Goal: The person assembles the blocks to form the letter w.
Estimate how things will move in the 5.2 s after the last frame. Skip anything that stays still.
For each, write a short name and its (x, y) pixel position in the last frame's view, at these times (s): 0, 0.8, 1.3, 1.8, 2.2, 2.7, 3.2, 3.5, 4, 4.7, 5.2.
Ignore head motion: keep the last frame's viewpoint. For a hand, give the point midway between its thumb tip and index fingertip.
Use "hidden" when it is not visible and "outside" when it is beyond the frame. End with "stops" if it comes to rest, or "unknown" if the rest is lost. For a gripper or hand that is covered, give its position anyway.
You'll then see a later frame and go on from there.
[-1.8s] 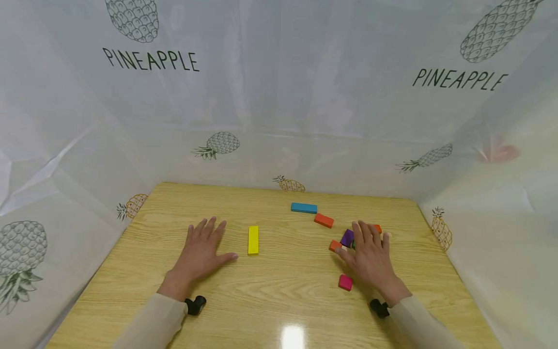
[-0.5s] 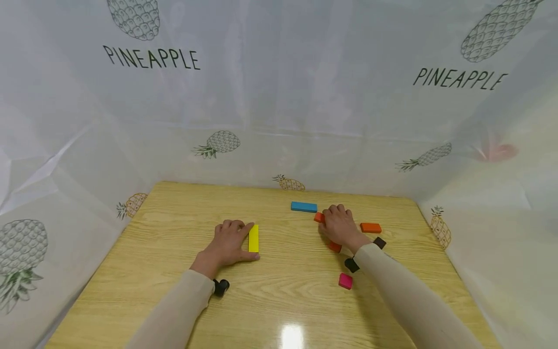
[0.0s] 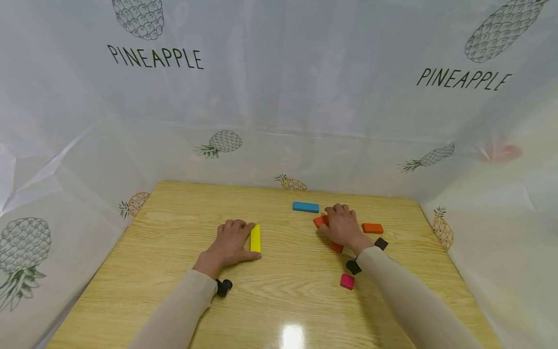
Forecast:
long bright yellow block: (255, 238) (256, 239) (258, 255) stops
red-orange rectangular block: (322, 221) (322, 220) (321, 221) (320, 221) (307, 219) (275, 222) (259, 227) (258, 229) (257, 229) (255, 233) (255, 233)
left hand: (259, 242) (259, 243) (261, 260) (259, 261) (259, 266) (260, 265) (259, 266) (259, 266) (260, 266) (260, 265) (258, 259)
right hand: (325, 220) (328, 228) (328, 229) (328, 228) (313, 225) (279, 226) (261, 230) stops

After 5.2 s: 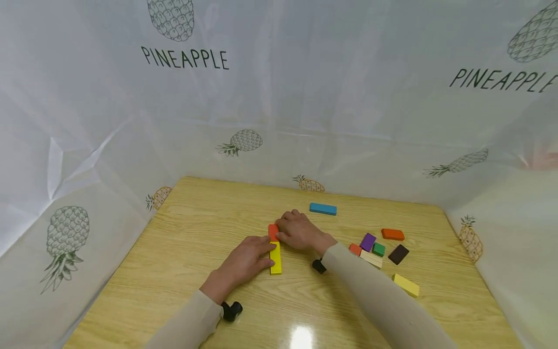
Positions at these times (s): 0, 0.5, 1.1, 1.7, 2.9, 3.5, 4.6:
small orange square block: (355, 249) (355, 249) hidden hidden (355, 249) (341, 249) (289, 276)
right hand: (277, 231) (289, 231) (307, 231) (335, 232) (361, 254) (347, 255) (292, 281)

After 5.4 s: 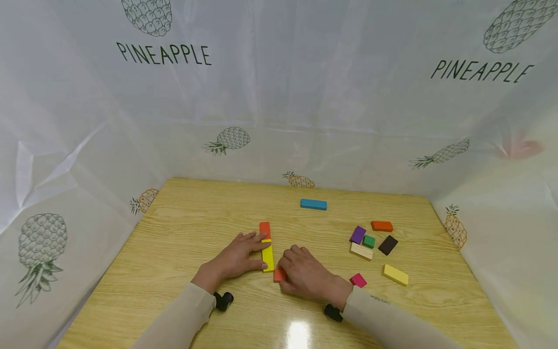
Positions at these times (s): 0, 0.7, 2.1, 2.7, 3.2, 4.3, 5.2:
purple block: (357, 235) (357, 235) (357, 233) (357, 231) (354, 228) (320, 248) (294, 262)
right hand: (282, 280) (291, 271) (364, 238) (365, 237) (362, 233) (325, 253) (299, 268)

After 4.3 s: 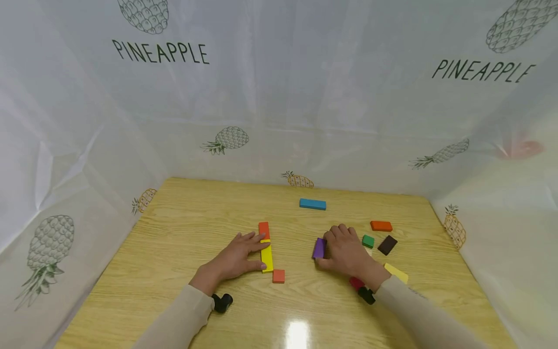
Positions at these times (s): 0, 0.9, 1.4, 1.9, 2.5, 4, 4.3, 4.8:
purple block: (319, 249) (294, 263) stops
natural wood block: (368, 251) (368, 251) (368, 251) (368, 251) (368, 251) (368, 251) (363, 250) (354, 249)
right hand: (324, 254) (298, 269) (296, 268) (296, 267) (296, 267) (318, 255) (340, 252) (360, 252)

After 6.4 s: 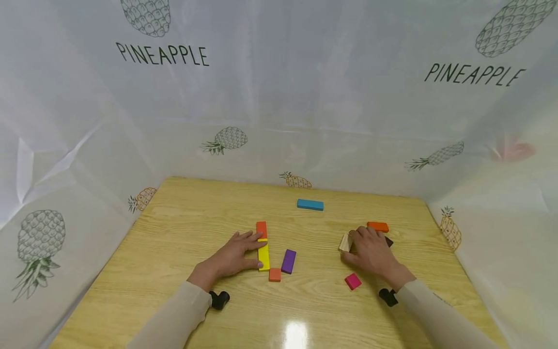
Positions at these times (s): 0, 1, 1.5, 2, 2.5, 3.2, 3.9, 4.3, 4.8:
natural wood block: (345, 242) (336, 238) (306, 233) (298, 235) (295, 236) (293, 240) stops
right hand: (351, 248) (343, 244) (312, 238) (303, 239) (300, 241) stops

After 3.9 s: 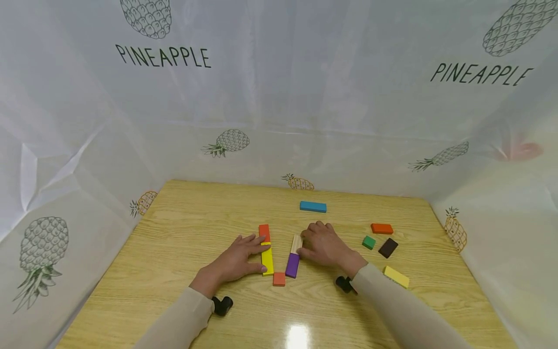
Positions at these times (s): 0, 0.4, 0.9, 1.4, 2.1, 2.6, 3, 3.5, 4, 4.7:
small magenta square block: (358, 286) (358, 286) (358, 286) (358, 286) (358, 286) (358, 286) (359, 283) (353, 271) (345, 257) (314, 232)
right hand: (302, 247) (302, 247) (303, 245) (312, 243) (341, 251) (359, 267) (363, 285) (359, 279) (352, 262) (318, 236)

